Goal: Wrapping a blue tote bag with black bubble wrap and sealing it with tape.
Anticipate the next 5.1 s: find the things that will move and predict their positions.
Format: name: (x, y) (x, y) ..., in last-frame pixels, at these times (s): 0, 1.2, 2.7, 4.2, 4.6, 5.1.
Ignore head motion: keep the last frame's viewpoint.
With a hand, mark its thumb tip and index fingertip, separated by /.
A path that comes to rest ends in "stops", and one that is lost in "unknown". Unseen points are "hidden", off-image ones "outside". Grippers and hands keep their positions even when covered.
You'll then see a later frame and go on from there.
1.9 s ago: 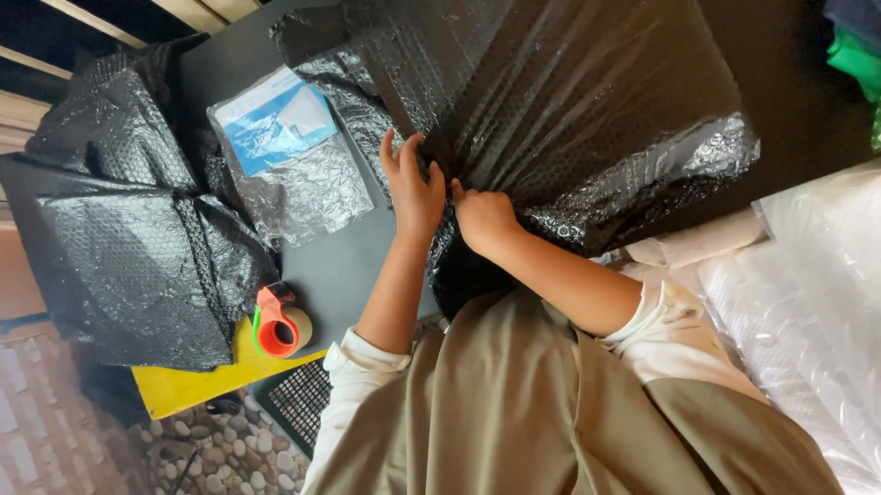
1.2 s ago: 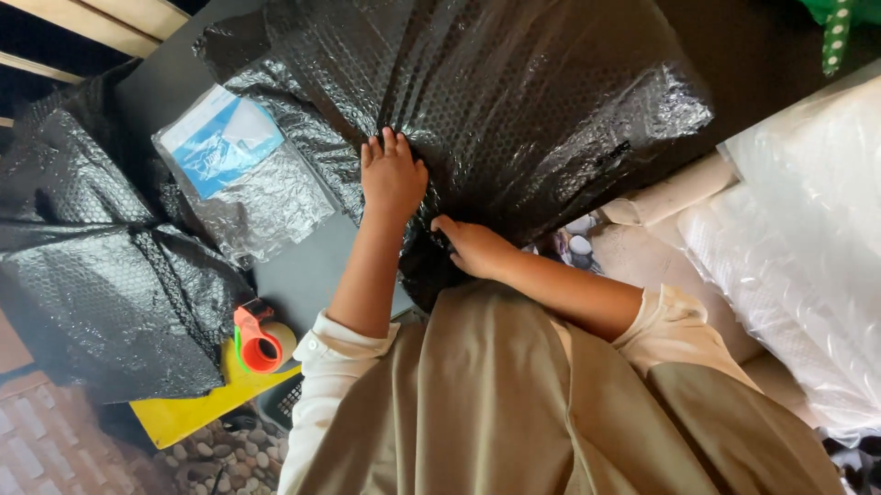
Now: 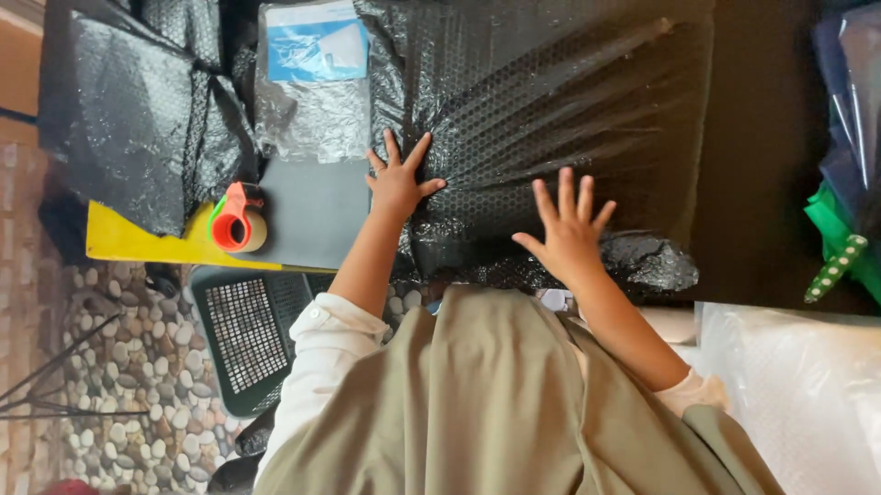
orange tape dispenser with tape roll: (237, 221) (245, 214) (468, 166) (458, 202) (457, 215) (442, 233)
black bubble wrap parcel: (544, 124) (539, 133) (522, 132) stops
clear tape strip: hidden hidden hidden hidden (469, 203) (504, 160)
left hand: (442, 184)/(426, 135) (269, 230)/(216, 213) (468, 205)/(443, 163) (438, 247)/(436, 243) (453, 279)/(439, 228) (414, 270)/(417, 263)
right hand: (517, 239)/(536, 183) (431, 215)/(421, 185) (488, 145)/(495, 133) (470, 204)/(492, 217) (474, 200)/(504, 223) (523, 124)/(559, 137)

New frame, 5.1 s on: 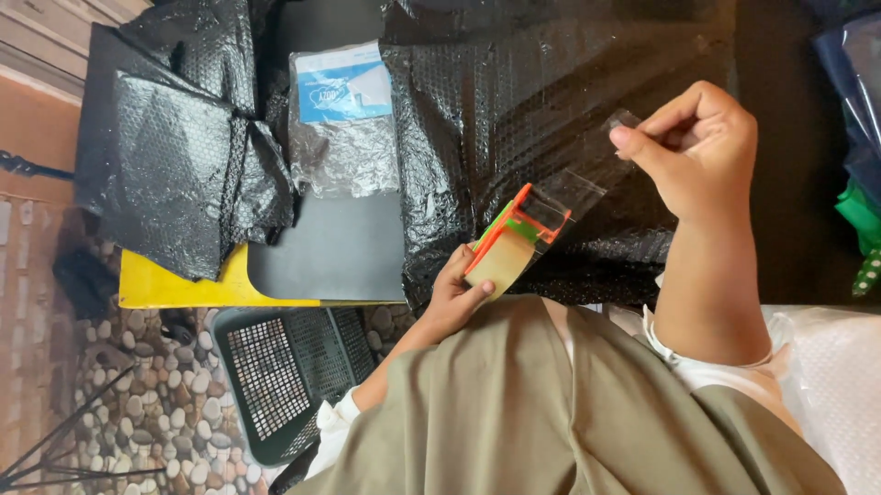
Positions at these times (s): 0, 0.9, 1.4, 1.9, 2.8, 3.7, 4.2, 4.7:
orange tape dispenser with tape roll: (513, 243) (337, 230) (322, 246) stops
clear tape strip: (595, 162) (491, 212) (555, 122) (562, 148) (530, 128) (459, 128) (444, 134) (455, 134)
left hand: (493, 282)/(489, 276) (364, 270)/(342, 276) (348, 256)/(314, 243) (462, 167)/(459, 124) (468, 140)/(467, 138) (460, 151)/(426, 105) (458, 145)/(438, 110) (458, 149)/(439, 123)
right hand: (614, 126)/(655, 135) (493, 209)/(513, 203) (578, 126)/(542, 122) (586, 146)/(546, 135) (545, 129)/(529, 132) (461, 123)/(481, 131) (443, 136)/(471, 136) (462, 128)/(474, 130)

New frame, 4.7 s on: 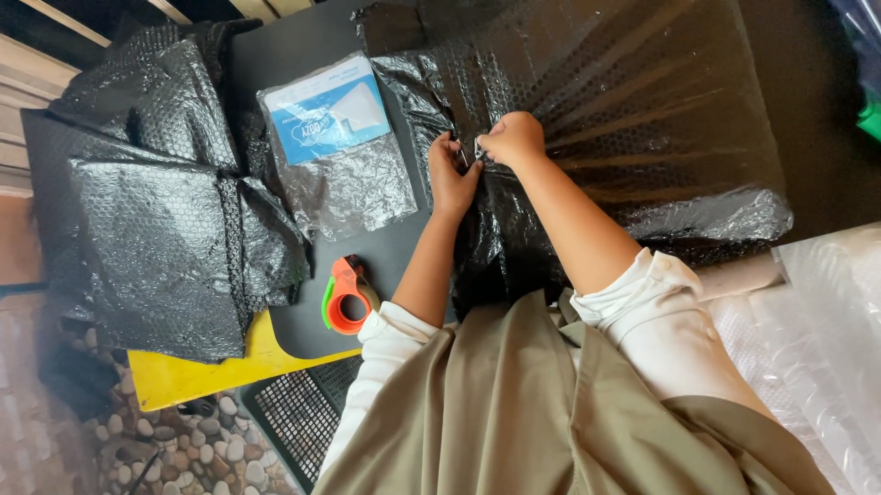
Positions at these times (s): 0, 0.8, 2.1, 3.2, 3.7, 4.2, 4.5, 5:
black bubble wrap parcel: (585, 124) (582, 122) (583, 120) (608, 116) (599, 121) (568, 100) (567, 96) (566, 127)
clear tape strip: (469, 148) (464, 155) (447, 152) hidden (467, 147) (458, 121) (455, 121) hidden
left hand: (476, 164)/(449, 141) (480, 165)/(453, 150) (452, 153)/(435, 150) (474, 180)/(460, 147) (496, 266)/(445, 244) (472, 247)/(426, 233) (452, 294)/(443, 287) (390, 304)/(312, 308)
right hand: (477, 141)/(488, 140) (490, 149)/(480, 145) (471, 203)/(466, 141) (480, 181)/(485, 117) (763, 155)/(784, 133) (730, 158)/(769, 114) (713, 183)/(755, 128) (640, 236)/(661, 192)

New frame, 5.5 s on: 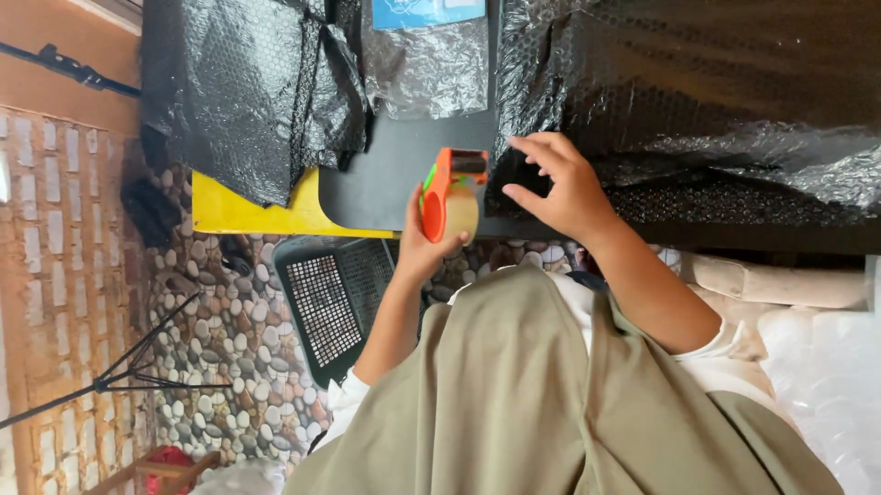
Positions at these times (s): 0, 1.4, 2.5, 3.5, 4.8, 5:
orange tape dispenser with tape roll: (452, 198) (593, 222) (488, 326) (362, 365) (434, 295) (442, 292)
clear tape strip: hidden (658, 181) (527, 264) (361, 242) (352, 236) (352, 236)
left hand: (464, 234)/(413, 184) (600, 251)/(588, 262) (496, 369)/(480, 373) (361, 400)/(374, 398) (442, 310)/(448, 332) (455, 311)/(449, 334)
right hand: (510, 188)/(514, 142) (664, 199)/(678, 187) (504, 256)/(510, 251) (360, 231)/(369, 198) (437, 267)/(441, 264) (448, 264)/(449, 261)

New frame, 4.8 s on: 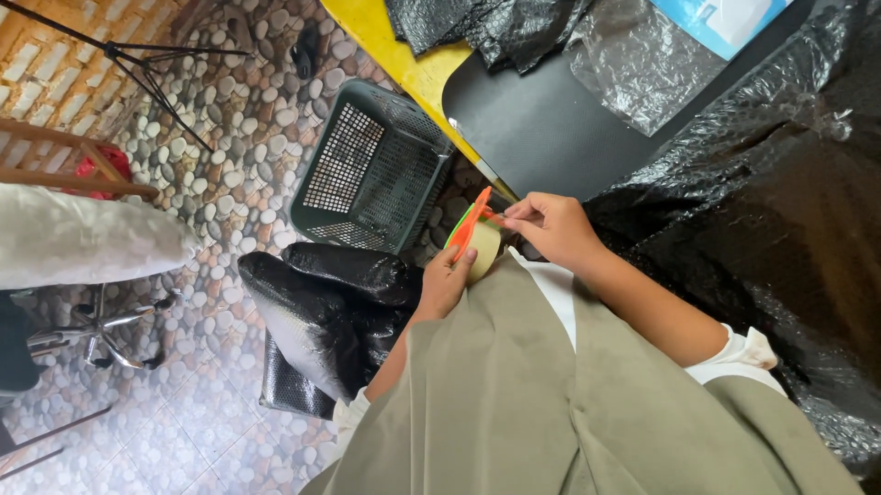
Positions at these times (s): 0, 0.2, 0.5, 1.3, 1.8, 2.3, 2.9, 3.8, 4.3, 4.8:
orange tape dispenser with tape roll: (475, 237) (484, 240) (483, 237) (461, 241) (406, 237) (381, 235) (421, 200) (484, 219) (488, 228) (480, 241)
clear tape strip: hidden hidden (539, 213) (506, 194) (466, 194) (462, 158) stops
clear tape strip: hidden hidden hidden hidden hidden hidden hidden (515, 223) (557, 184) (527, 218)
left hand: (475, 254)/(461, 274) (485, 263)/(462, 276) (487, 262)/(453, 271) (451, 274)/(425, 275) (400, 283)/(387, 274) (373, 269)/(365, 270) (415, 236)/(401, 244) (478, 237)/(460, 251) (485, 252)/(464, 254) (469, 273)/(445, 272)
right hand: (514, 220)/(519, 221) (529, 226)/(532, 224) (560, 207)/(569, 202) (513, 174)/(519, 174) (473, 195)/(477, 188) (472, 153)/(478, 149) (446, 184)/(454, 155) (526, 218)/(531, 215) (581, 176)/(590, 171) (515, 202)/(527, 207)

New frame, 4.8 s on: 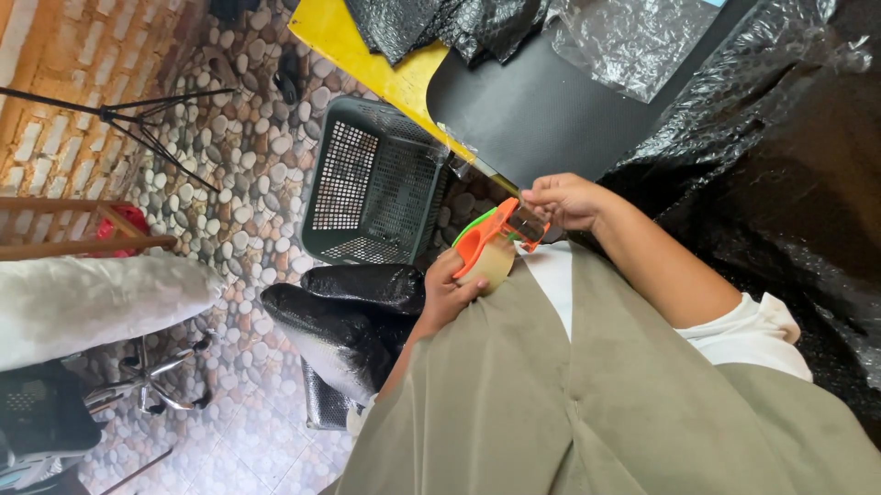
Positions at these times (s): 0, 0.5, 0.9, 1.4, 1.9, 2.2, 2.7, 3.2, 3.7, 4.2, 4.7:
orange tape dispenser with tape roll: (493, 243) (426, 250) (396, 254) (412, 235) (448, 228) (461, 231) (478, 238) (479, 255) (452, 269) (415, 267) (419, 262)
clear tape strip: (537, 209) (474, 187) (472, 182) (481, 172) stops
clear tape strip: hidden hidden hidden hidden hidden hidden (515, 245) (520, 200) (497, 234) (501, 201) (495, 201)
left hand: (487, 278)/(463, 281) (424, 284)/(414, 287) (394, 283)/(388, 293) (410, 268)/(397, 277) (460, 265)/(434, 271) (476, 260)/(446, 272) (482, 265)/(462, 276) (484, 296)/(457, 297) (454, 308)/(435, 303) (415, 309)/(401, 300) (412, 297)/(399, 295)
right hand: (522, 194)/(535, 197) (483, 179)/(486, 171) (480, 175)/(489, 170) (452, 203)/(456, 174) (485, 212)/(489, 213) (505, 228)/(510, 225) (532, 224)/(541, 222) (521, 170)/(533, 170) (484, 223)/(495, 222) (510, 194)/(518, 191) (496, 196)/(513, 177)

